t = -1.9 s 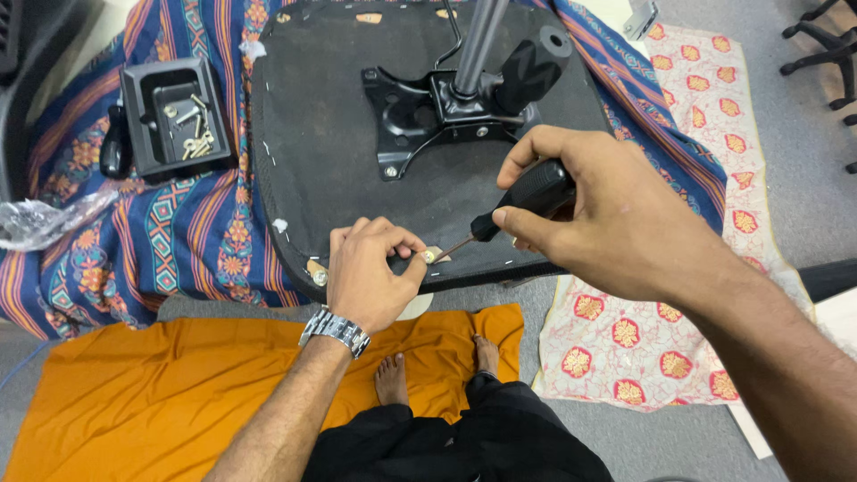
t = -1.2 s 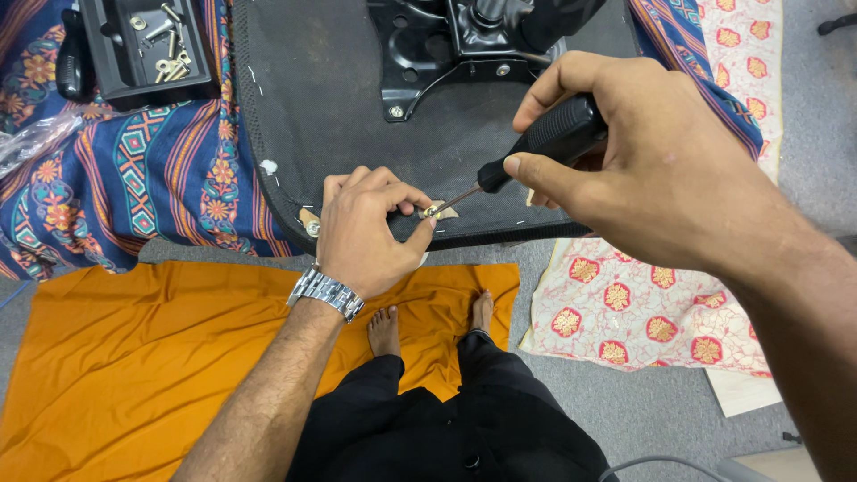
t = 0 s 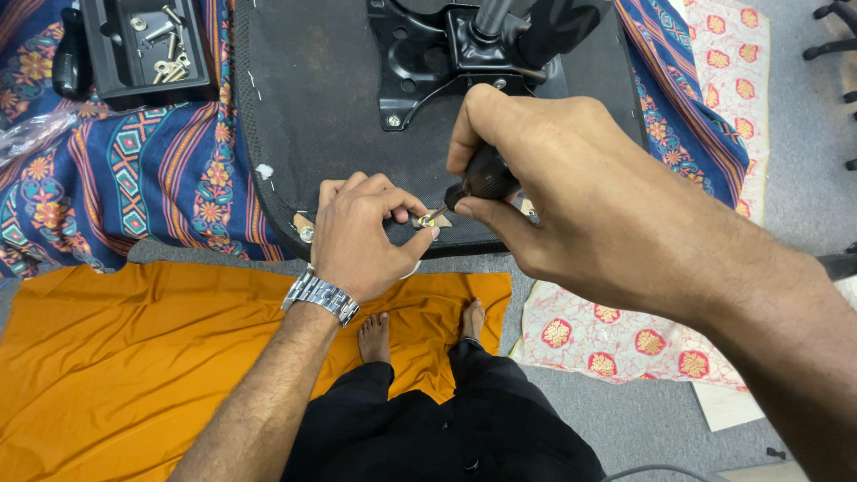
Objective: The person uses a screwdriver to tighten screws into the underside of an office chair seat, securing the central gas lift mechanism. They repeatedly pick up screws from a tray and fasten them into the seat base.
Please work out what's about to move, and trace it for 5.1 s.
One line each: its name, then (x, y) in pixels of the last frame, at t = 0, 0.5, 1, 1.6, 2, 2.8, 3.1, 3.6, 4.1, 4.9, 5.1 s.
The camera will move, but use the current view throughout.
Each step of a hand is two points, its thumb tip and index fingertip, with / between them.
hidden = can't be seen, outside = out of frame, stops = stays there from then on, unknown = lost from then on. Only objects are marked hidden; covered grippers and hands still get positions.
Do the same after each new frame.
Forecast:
black-handled screwdriver: (474, 187) (474, 185) (495, 183) (478, 203) (479, 201) (442, 219) (443, 217) (453, 214) (450, 209) (472, 200) (459, 215)
right hand: (460, 212)/(467, 165) (450, 206)/(496, 173) (496, 210)/(496, 157) (480, 226)/(514, 189) (458, 220)/(459, 162) (446, 258)/(426, 212) (440, 250)/(422, 204) (450, 246)/(432, 199) (462, 232)/(462, 194) (447, 234)/(468, 169) (455, 248)/(454, 198)

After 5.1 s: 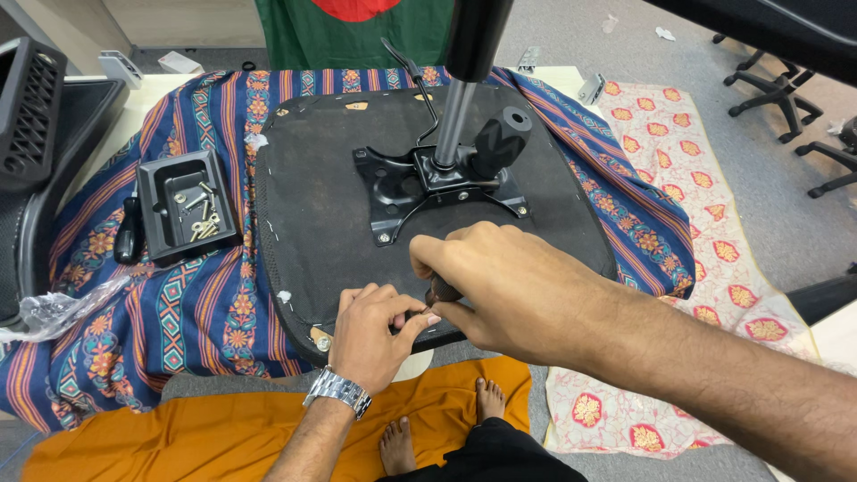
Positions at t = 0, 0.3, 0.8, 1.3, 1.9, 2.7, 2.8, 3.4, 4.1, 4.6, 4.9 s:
black-handled screwdriver: (439, 291) (440, 288) (432, 282) (434, 280) (445, 286) (459, 295) (461, 296) (461, 281) (472, 276) (456, 270) (444, 279)
brass screw: hidden hidden hidden (419, 313) (420, 313) (429, 319) (426, 322) (407, 302) (414, 299) (414, 298) (419, 291)
left hand: (438, 317)/(424, 318) (438, 321)/(426, 319) (436, 319)/(425, 320) (426, 322)/(423, 319) (423, 321)/(420, 316) (381, 309)/(358, 267) (375, 310)/(334, 257) (380, 325)/(324, 269) (392, 323)/(336, 271) stops
right hand: (441, 316)/(434, 278) (445, 315)/(436, 275) (425, 311)/(415, 263) (433, 302)/(425, 262) (457, 314)/(429, 277) (452, 320)/(452, 285) (460, 322)/(460, 290) (471, 299)/(458, 273) (487, 295)/(482, 258) (454, 284)/(480, 264) (444, 291)/(487, 273)

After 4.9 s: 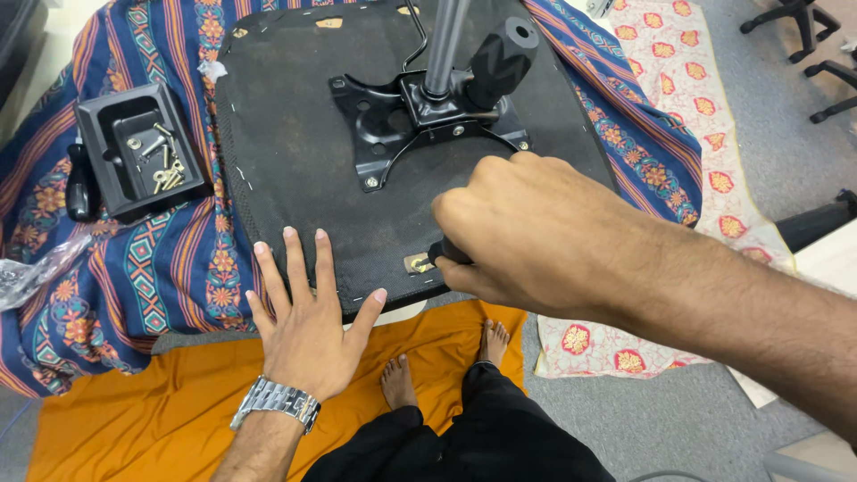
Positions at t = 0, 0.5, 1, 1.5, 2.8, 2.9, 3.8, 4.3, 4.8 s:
black-handled screwdriver: (446, 250) (448, 256) (445, 242) (452, 254) (466, 235) (465, 237) (445, 242) (434, 235) (439, 238)
right hand: (445, 263)/(494, 243) (451, 273)/(506, 251) (452, 258)/(459, 231) (468, 265)/(504, 248) (481, 251)/(474, 207) (482, 253)/(475, 209) (448, 263)/(443, 221) (428, 252)/(439, 220) (444, 265)/(444, 230)

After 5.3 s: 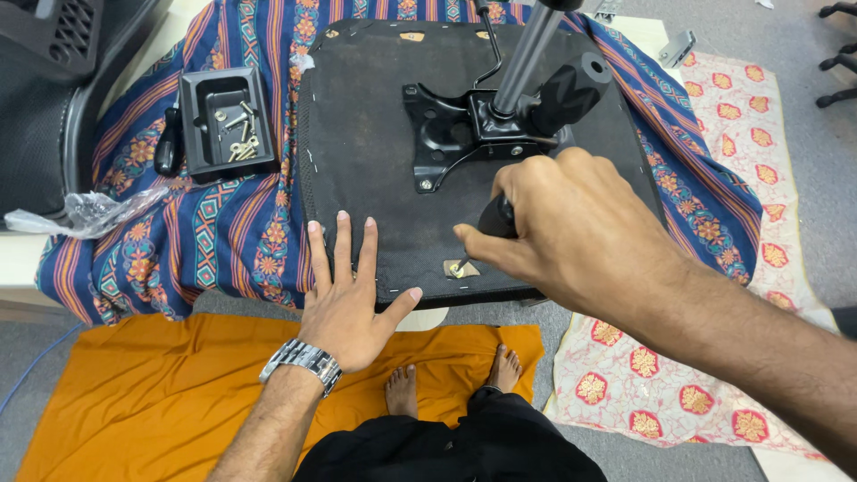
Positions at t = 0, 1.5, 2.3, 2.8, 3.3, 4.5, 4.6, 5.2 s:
black-handled screwdriver: (489, 226) (514, 235) (490, 227) (506, 234) (504, 237) (483, 221) (488, 220) (558, 218)
left hand: (416, 299)/(367, 228) (423, 293)/(370, 220) (423, 294)/(371, 224) (423, 291)/(372, 221) (423, 291)/(371, 219) (423, 293)/(371, 219) (425, 292)/(373, 220) (270, 171)/(256, 168)
right hand: (467, 238)/(530, 234) (521, 255)/(525, 216) (489, 242)/(514, 211) (525, 249)/(522, 215) (511, 248)/(513, 220) (481, 236)/(517, 214) (460, 205)/(517, 179) (577, 208)/(575, 216)

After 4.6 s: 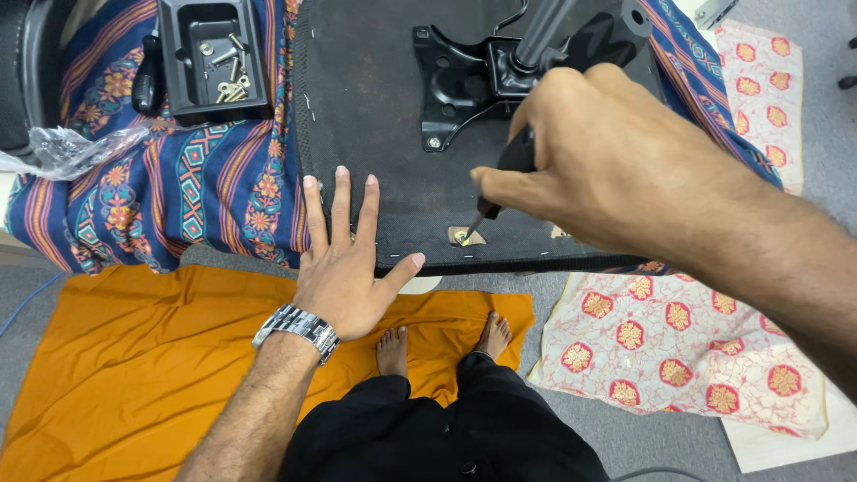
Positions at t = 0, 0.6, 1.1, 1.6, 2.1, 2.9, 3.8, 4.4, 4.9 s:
black-handled screwdriver: (498, 191) (574, 192) (584, 231) (652, 189) (545, 179) (634, 213) (682, 205) (680, 191) (686, 196)
brass screw: hidden hidden hidden (235, 63) (474, 191) (551, 216) (593, 210) (592, 196) (599, 202)
left hand: (422, 263)/(369, 182) (256, 121)/(241, 116) (227, 107)/(208, 99) (239, 72)/(224, 66) (473, 196)/(475, 186) (203, 99)/(199, 72) (220, 105)/(208, 86) (227, 101)/(207, 80) (214, 100)/(204, 76)
right hand: (468, 173)/(535, 145) (597, 183)/(592, 191) (613, 242)/(602, 244) (658, 225)/(630, 232) (499, 199)/(486, 207) (576, 224)/(563, 235) (616, 215)/(605, 226) (613, 201)/(603, 210) (625, 209)/(618, 208)

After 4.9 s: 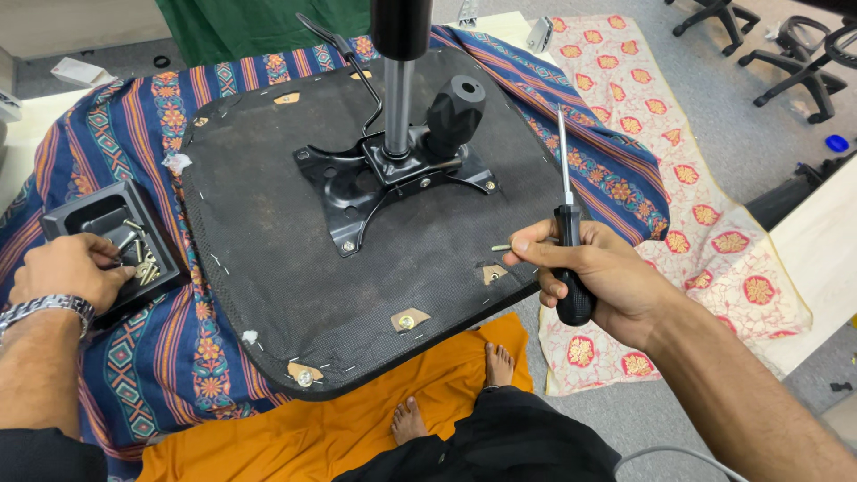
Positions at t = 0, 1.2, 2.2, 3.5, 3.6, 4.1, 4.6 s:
black-handled screwdriver: (568, 218) (567, 220) (550, 234) (614, 250) (611, 251) (596, 245) (579, 230)
brass screw: (502, 248) (504, 247) (490, 264) (552, 266) (550, 268) (539, 265) (525, 257)
small metal washer: hidden hidden (115, 263) (488, 267) (492, 269) (498, 269) (500, 270)
left hand: (131, 275)/(113, 258) (138, 275)/(123, 267) (111, 268)/(106, 264) (484, 263)/(481, 256) (490, 269)/(490, 264) (494, 271)/(493, 268) (504, 275)/(498, 269)
right hand: (524, 248)/(521, 246) (525, 245)/(519, 245) (510, 260)/(504, 266) (574, 261)/(557, 258) (573, 264)/(556, 261) (561, 260)/(544, 258) (541, 256)/(534, 255)

